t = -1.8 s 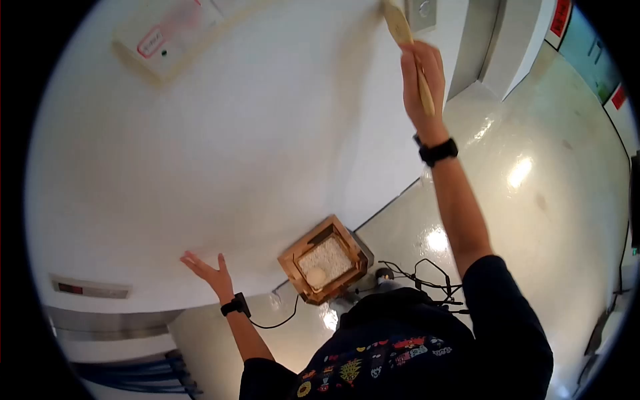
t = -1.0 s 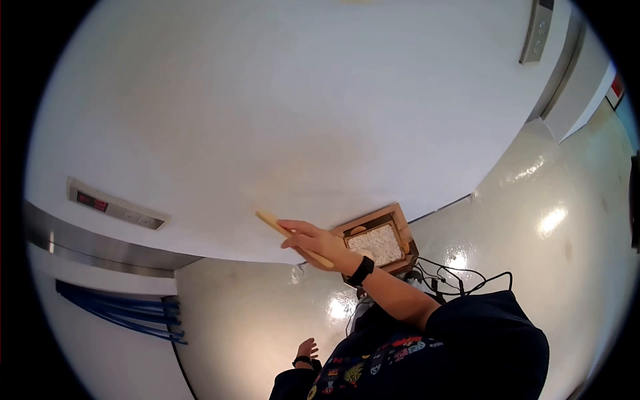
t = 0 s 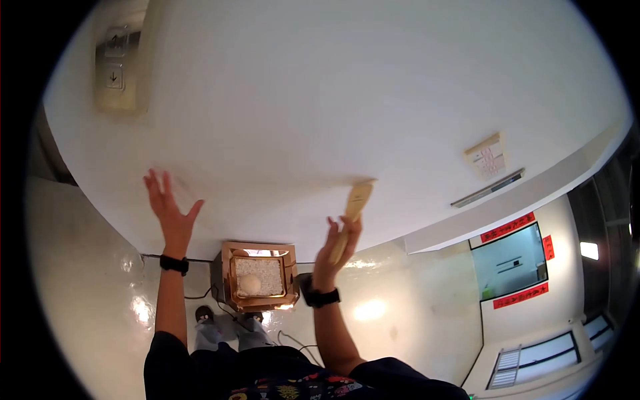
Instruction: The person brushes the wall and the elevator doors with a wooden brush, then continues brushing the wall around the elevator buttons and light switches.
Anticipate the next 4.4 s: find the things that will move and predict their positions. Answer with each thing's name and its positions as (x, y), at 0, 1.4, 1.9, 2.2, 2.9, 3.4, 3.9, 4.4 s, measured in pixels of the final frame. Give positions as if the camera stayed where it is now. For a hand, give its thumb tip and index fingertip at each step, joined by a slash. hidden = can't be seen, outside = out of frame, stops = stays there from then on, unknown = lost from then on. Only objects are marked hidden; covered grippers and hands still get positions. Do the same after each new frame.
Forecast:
wooden paint brush: (351, 217) (337, 216) (353, 223) (303, 218) (378, 226) (339, 208) (409, 230) (310, 219)
right hand: (338, 225)/(342, 219) (337, 232)/(334, 235) (347, 237)/(342, 239) (305, 240)/(303, 244) (375, 235)/(383, 223) (344, 230)/(354, 212) (406, 237)/(417, 228) (323, 239)/(322, 224)

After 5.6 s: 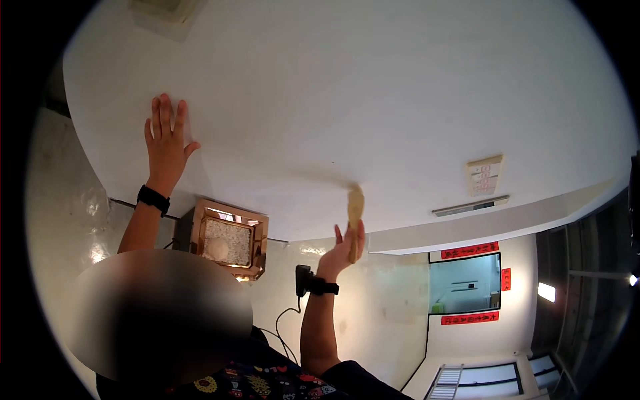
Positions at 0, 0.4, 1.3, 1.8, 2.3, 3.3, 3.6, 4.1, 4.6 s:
wooden paint brush: (355, 220) (339, 205) (359, 207) (313, 194) (368, 213) (377, 207) (337, 184) (382, 206) (332, 178)
right hand: (353, 231)/(360, 222) (333, 217)/(340, 204) (353, 219)/(360, 209) (314, 212)/(314, 201) (364, 221)/(369, 212) (373, 217)/(380, 209) (341, 207)/(349, 195) (379, 218)/(386, 210) (339, 204)/(341, 195)

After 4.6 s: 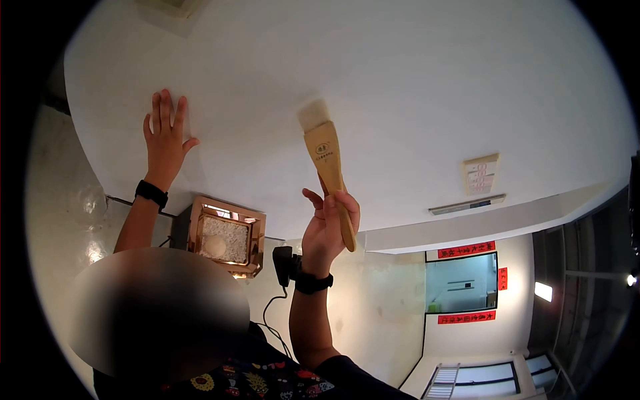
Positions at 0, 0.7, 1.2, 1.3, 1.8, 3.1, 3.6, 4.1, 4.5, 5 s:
wooden paint brush: (330, 173) (393, 203) (373, 176) (385, 186) (398, 183) (325, 194) (335, 199) (394, 207) (307, 218) (387, 211)
right hand: (337, 199)/(340, 190) (389, 212)/(393, 207) (373, 201)/(378, 195) (384, 203)/(390, 199) (392, 203)/(391, 195) (329, 210)/(325, 207) (331, 212)/(325, 209) (383, 221)/(378, 217) (313, 227)/(307, 225) (378, 223)/(374, 218)

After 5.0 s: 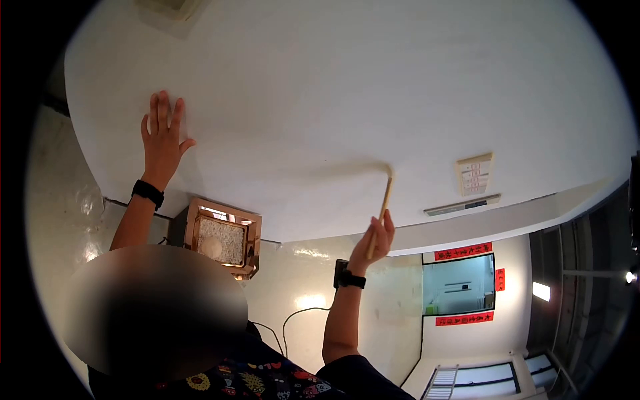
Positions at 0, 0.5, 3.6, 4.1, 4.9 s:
wooden paint brush: (382, 211) (341, 213) (394, 230) (397, 229) (426, 205)
left hand: (191, 138)/(179, 97) (190, 138)/(178, 96) (442, 386)/(430, 377) (442, 370)/(431, 369) (298, 272)/(295, 271)
right hand: (374, 222)/(369, 218) (345, 225)/(342, 220) (394, 237)/(395, 236) (398, 236)/(398, 234) (430, 224)/(428, 214)

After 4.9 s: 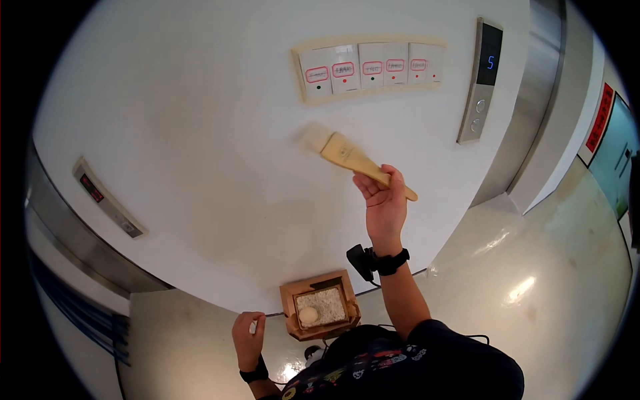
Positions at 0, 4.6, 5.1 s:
right hand: (401, 175)/(385, 167) (363, 333)/(364, 335) (363, 334)/(363, 336)

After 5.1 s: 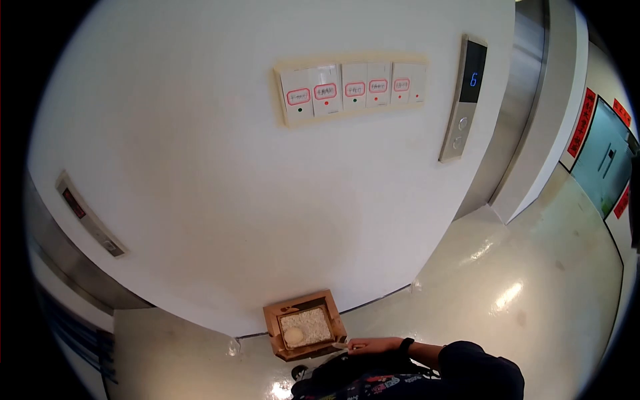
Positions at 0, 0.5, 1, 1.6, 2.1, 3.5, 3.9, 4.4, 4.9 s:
wooden paint brush: hidden hidden (455, 143) (325, 174) (302, 223) (535, 277) (546, 317) (536, 232) (494, 163)
right hand: (350, 353)/(350, 355) (355, 341)/(352, 344) (468, 174)/(462, 160) (378, 194)/(364, 183) (349, 220)/(334, 209) (547, 288)/(543, 284) (557, 328)/(552, 324) (546, 238)/(542, 235) (504, 168)/(499, 164)

